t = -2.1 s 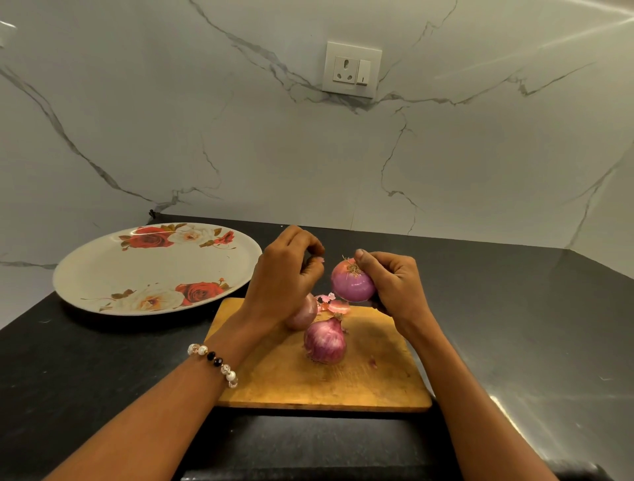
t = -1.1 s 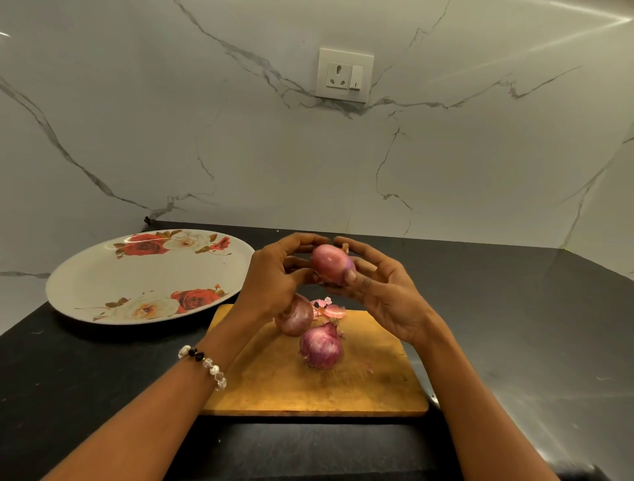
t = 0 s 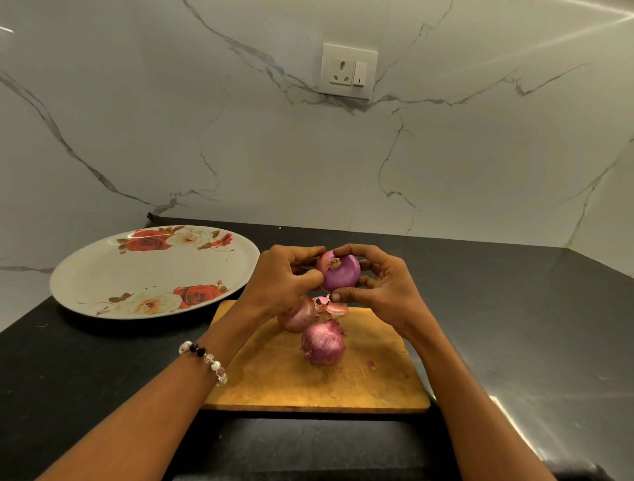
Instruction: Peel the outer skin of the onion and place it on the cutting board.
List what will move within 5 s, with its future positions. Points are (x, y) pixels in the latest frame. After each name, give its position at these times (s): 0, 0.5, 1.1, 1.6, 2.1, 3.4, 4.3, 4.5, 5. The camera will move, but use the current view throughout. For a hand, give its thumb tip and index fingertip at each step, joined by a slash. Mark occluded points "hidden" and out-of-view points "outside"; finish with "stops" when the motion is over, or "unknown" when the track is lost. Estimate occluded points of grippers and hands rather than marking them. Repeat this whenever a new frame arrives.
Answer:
left hand: (322, 268)/(322, 241) (322, 268)/(321, 246) (330, 266)/(324, 241) (322, 264)/(317, 260) (313, 250)/(307, 251) (310, 249)/(312, 242) (326, 273)/(326, 251) stops

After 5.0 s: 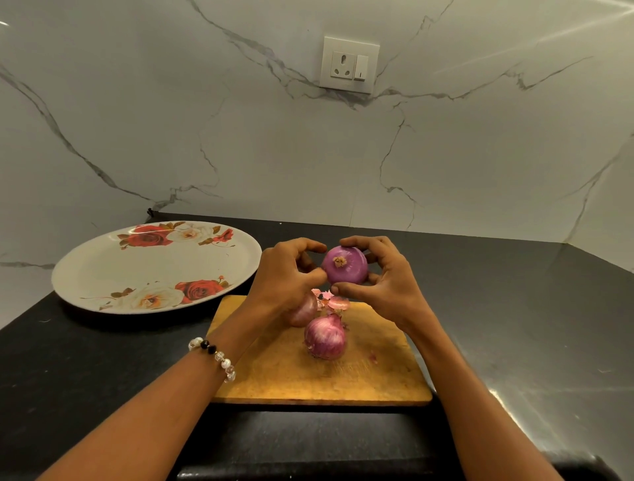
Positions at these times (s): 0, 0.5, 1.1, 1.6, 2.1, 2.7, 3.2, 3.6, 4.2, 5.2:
partly peeled purple onion: (345, 266) (351, 257) (356, 251) (345, 259) (342, 260) (346, 258) (357, 248) (354, 250) (353, 251) (346, 254)
left hand: (324, 267)/(324, 244) (319, 250)/(315, 231) (329, 255)/(323, 257) (321, 266)/(319, 264) (328, 266)/(324, 266) (319, 265)/(320, 264) (322, 262)/(319, 262) (315, 261)/(324, 254) (320, 259)/(328, 262) (330, 261)/(331, 263)
right hand: (332, 288)/(344, 241) (342, 275)/(354, 236) (356, 265)/(360, 233) (342, 277)/(349, 237) (339, 281)/(347, 238) (342, 277)/(351, 235) (361, 260)/(360, 233) (364, 254)/(358, 232) (363, 251)/(357, 234) (350, 265)/(349, 237)

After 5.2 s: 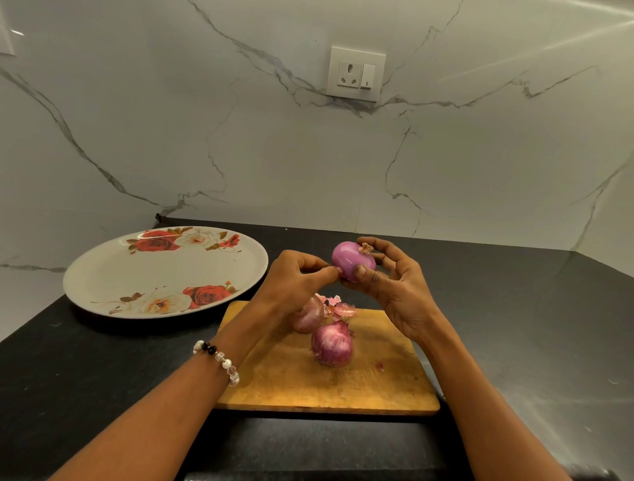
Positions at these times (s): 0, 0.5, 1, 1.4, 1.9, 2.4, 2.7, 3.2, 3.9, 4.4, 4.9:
partly peeled purple onion: (353, 261) (349, 266) (360, 263) (364, 264) (357, 274) (357, 275) (355, 276) (355, 277) (356, 276) (355, 280) (357, 274)
left hand: (337, 268)/(338, 269) (330, 272)/(334, 272) (328, 262)/(326, 269) (314, 253)/(313, 277) (314, 260)/(330, 265) (339, 267)/(338, 256) (340, 273)/(336, 260) (330, 271)/(334, 263) (338, 270)/(337, 267) (326, 272)/(333, 266) (328, 259)/(331, 259)
right hand: (357, 272)/(355, 244) (356, 266)/(352, 249) (365, 255)/(358, 247) (373, 265)/(360, 247) (359, 290)/(354, 249) (356, 291)/(353, 248) (355, 292)/(352, 251) (355, 294)/(351, 251) (357, 292)/(354, 247) (356, 297)/(350, 250) (359, 291)/(356, 245)

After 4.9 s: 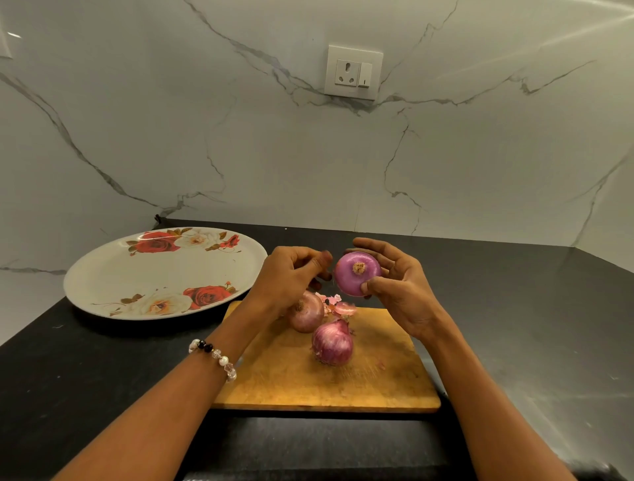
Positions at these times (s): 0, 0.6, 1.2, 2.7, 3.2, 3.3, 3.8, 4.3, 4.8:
partly peeled purple onion: (357, 273) (362, 268) (371, 263) (354, 284) (351, 285) (352, 284) (354, 282) (351, 282) (354, 277)
left hand: (328, 258)/(331, 258) (324, 269)/(325, 272) (324, 269)/(324, 275) (331, 272)/(336, 269) (330, 280)/(337, 269) (326, 279)/(335, 266) (334, 278)/(334, 270) (326, 274)/(327, 270) (332, 272)/(332, 264)
right hand: (359, 290)/(356, 244) (364, 282)/(364, 236) (377, 270)/(369, 241) (359, 298)/(348, 253) (356, 299)/(346, 255) (358, 298)/(348, 254) (358, 295)/(350, 253) (354, 296)/(348, 253) (351, 291)/(353, 249)

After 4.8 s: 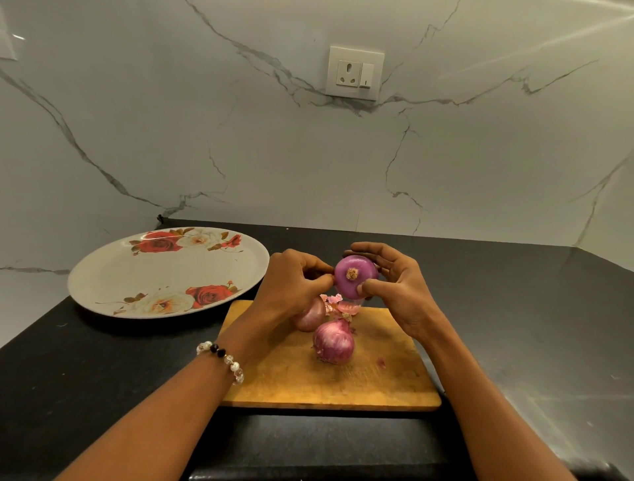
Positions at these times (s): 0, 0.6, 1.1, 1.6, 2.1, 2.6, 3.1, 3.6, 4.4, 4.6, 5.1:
partly peeled purple onion: (356, 277) (353, 275) (369, 262) (368, 266) (361, 277) (368, 276) (361, 284) (360, 282) (368, 277) (362, 282) (360, 285)
left hand: (334, 272)/(333, 264) (328, 273)/(327, 275) (324, 266)/(321, 270) (336, 259)/(341, 257) (337, 266)/(341, 262) (338, 254)/(334, 253) (344, 282)/(342, 273) (330, 272)/(334, 270) (348, 262)/(347, 252) (355, 277)/(352, 258) (343, 275)/(345, 268)
right hand: (352, 291)/(354, 249) (350, 291)/(352, 246) (376, 277)/(370, 232) (370, 268)/(361, 240) (353, 282)/(346, 241) (349, 297)/(358, 236) (340, 307)/(346, 239) (341, 303)/(350, 238) (368, 288)/(363, 239) (357, 299)/(352, 249) (354, 302)/(350, 253)

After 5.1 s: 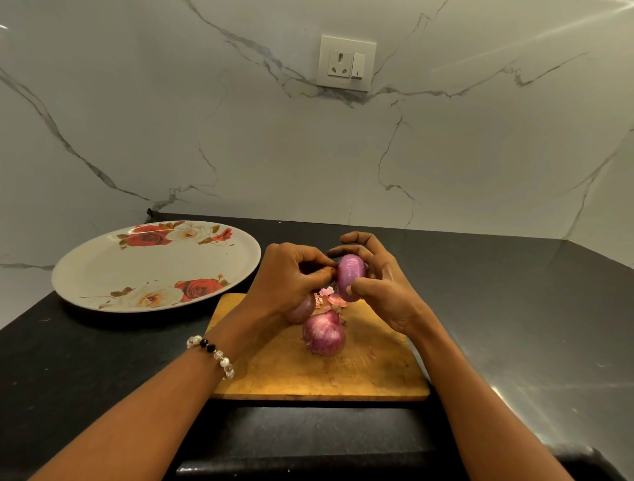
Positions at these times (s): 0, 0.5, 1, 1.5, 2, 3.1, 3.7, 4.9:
left hand: (333, 267)/(335, 260) (340, 273)/(337, 259) (334, 275)/(335, 266) (320, 263)/(327, 256) (346, 270)/(344, 255) (335, 263)/(336, 259) (341, 272)/(338, 269) (331, 253)/(332, 254)
right hand: (344, 294)/(341, 245) (344, 294)/(338, 245) (346, 298)/(334, 248) (359, 282)/(351, 232) (352, 289)/(345, 237) (353, 287)/(350, 236) (349, 291)/(344, 240) (351, 286)/(348, 235)

